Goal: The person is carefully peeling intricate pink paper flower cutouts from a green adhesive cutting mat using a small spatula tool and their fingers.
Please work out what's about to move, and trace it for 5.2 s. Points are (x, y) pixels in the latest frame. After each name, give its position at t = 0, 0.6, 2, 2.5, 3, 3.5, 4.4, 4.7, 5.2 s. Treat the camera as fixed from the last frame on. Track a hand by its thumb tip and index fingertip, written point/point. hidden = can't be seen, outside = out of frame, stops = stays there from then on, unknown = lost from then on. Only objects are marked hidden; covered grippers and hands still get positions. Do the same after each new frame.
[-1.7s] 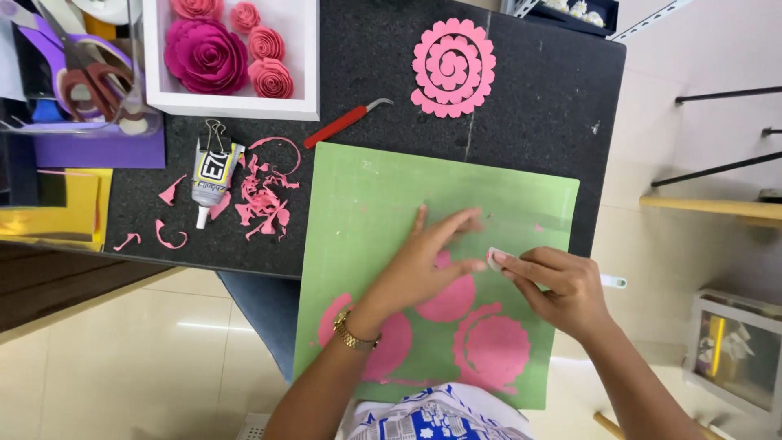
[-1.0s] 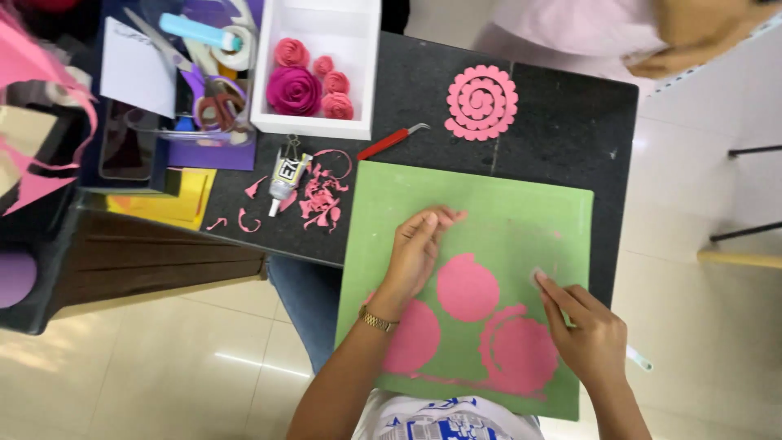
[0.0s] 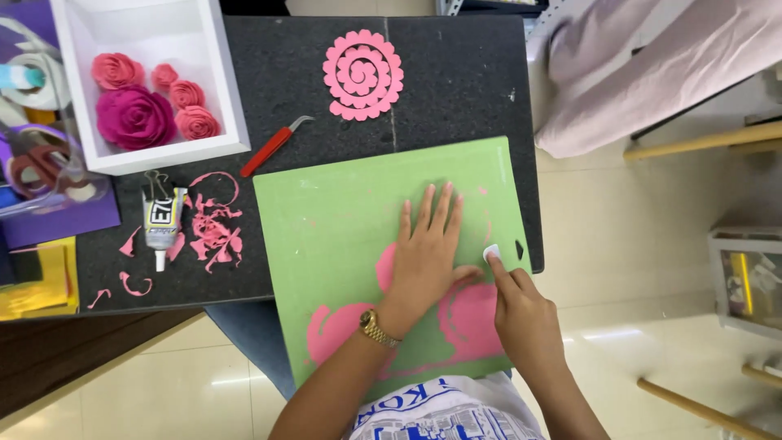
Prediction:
small white-handled craft spatula: (516, 296) (510, 290) (539, 198) (556, 268) (543, 298) (508, 293) (485, 317) (471, 339) (577, 275)
left hand: (481, 273)/(460, 197) (490, 259)/(462, 190) (478, 238)/(436, 178) (432, 204)/(428, 205) (485, 227)/(490, 233) (426, 254)/(426, 259) (345, 274)/(353, 263) (412, 322)/(419, 328) (175, 281)/(124, 234)
right hand: (505, 287)/(491, 253) (500, 280)/(492, 246) (529, 179)/(519, 144) (546, 252)/(538, 224) (520, 277)/(506, 253) (489, 280)/(468, 260) (462, 311)/(440, 292) (444, 332)/(418, 329) (545, 269)/(555, 277)

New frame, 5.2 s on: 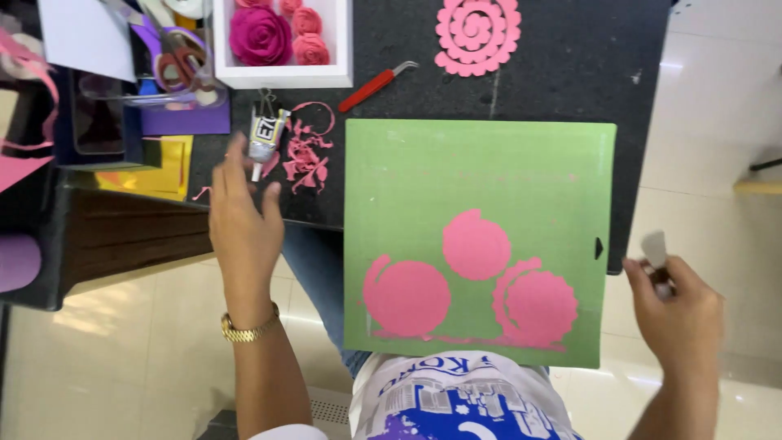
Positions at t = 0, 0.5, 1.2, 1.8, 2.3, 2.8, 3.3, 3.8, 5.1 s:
green cutting mat with pink cutouts: (477, 240) (531, 256) (626, 238) (555, 257) (547, 245) (547, 245) (547, 245) (547, 245) (565, 272)
small white-handled craft spatula: (663, 284) (675, 385) (564, 396) (646, 238) (625, 218) (626, 196) (633, 203) (623, 205) (661, 271)
left hand: (272, 190)/(242, 135) (402, 325)/(407, 290) (532, 280)/(535, 194) (526, 187)/(536, 133) (543, 192)/(535, 129) (543, 197)/(531, 127) (542, 196)/(530, 129) (542, 200)/(530, 122) (617, 142)/(575, 149)
right hand: (627, 269)/(635, 281) (644, 358)/(652, 363) (543, 397)/(563, 407) (616, 216)/(610, 191) (586, 186)/(580, 179) (591, 165)/(590, 152) (581, 189)/(581, 177) (579, 179)/(572, 168) (631, 240)/(638, 213)

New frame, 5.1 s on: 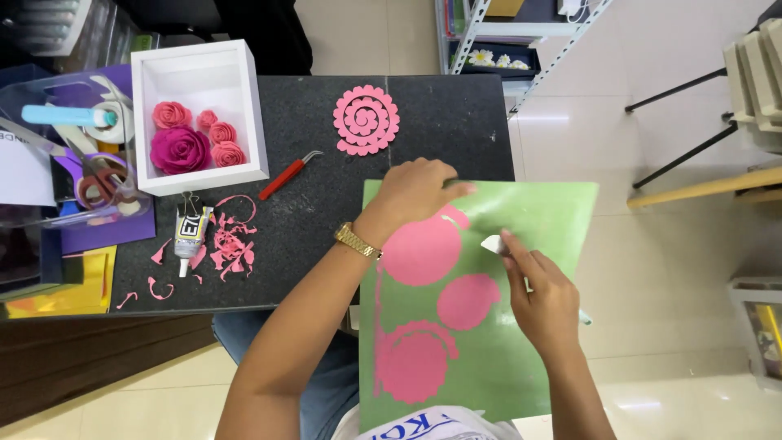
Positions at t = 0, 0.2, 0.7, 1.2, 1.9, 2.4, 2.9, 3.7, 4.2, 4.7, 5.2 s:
green cutting mat with pink cutouts: (470, 299) (486, 306) (526, 334) (528, 339) (531, 345) (532, 348) (507, 327) (495, 280) (482, 284) (453, 265) (452, 260)
small white-handled craft spatula: (535, 280) (560, 281) (661, 348) (647, 342) (648, 353) (652, 362) (616, 320) (567, 242) (500, 225) (523, 217) (518, 231)
left hand: (471, 186)/(448, 197) (497, 190)/(488, 215) (522, 230)/(509, 271) (512, 242)/(522, 288) (505, 248)/(504, 293) (509, 254)/(512, 299) (495, 224)/(453, 256) (478, 182)/(485, 181) (420, 194)/(430, 169) (398, 376)/(399, 349) (417, 344)/(351, 315)
right hand: (509, 260)/(505, 237) (520, 263)/(519, 236) (564, 319)/(561, 294) (556, 328)/(547, 303) (557, 336)/(549, 310) (550, 338)/(543, 308) (532, 299)/(520, 270) (530, 242)/(518, 222) (483, 226)/(476, 215) (508, 209)/(508, 195) (516, 235)/(516, 220)

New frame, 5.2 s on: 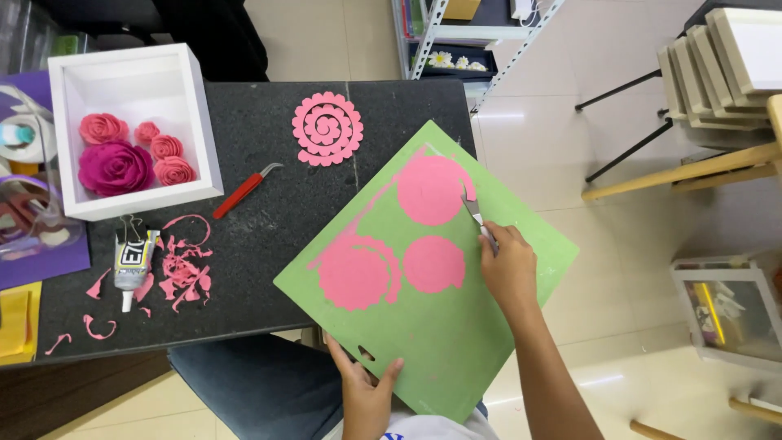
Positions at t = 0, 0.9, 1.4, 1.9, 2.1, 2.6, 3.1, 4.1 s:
green cutting mat with pink cutouts: (425, 269) (394, 281) (373, 263) (379, 282) (379, 282) (379, 282) (379, 282) (451, 297)
small white-handled craft spatula: (487, 236) (498, 236) (495, 261) (497, 270) (499, 257) (513, 211) (501, 193) (582, 267)
left hand: (394, 358)/(324, 333) (343, 352)/(280, 306) (448, 307)/(432, 230) (469, 326)/(446, 249) (470, 328)/(446, 250) (470, 329)/(443, 250) (468, 328)/(446, 252) (333, 242)/(316, 217)
right hand: (485, 239)/(485, 224) (496, 234)/(489, 222) (492, 266)/(489, 255) (490, 257)/(487, 245) (491, 245)/(488, 233) (488, 208)/(479, 202) (482, 194)/(468, 191) (568, 274)/(573, 253)

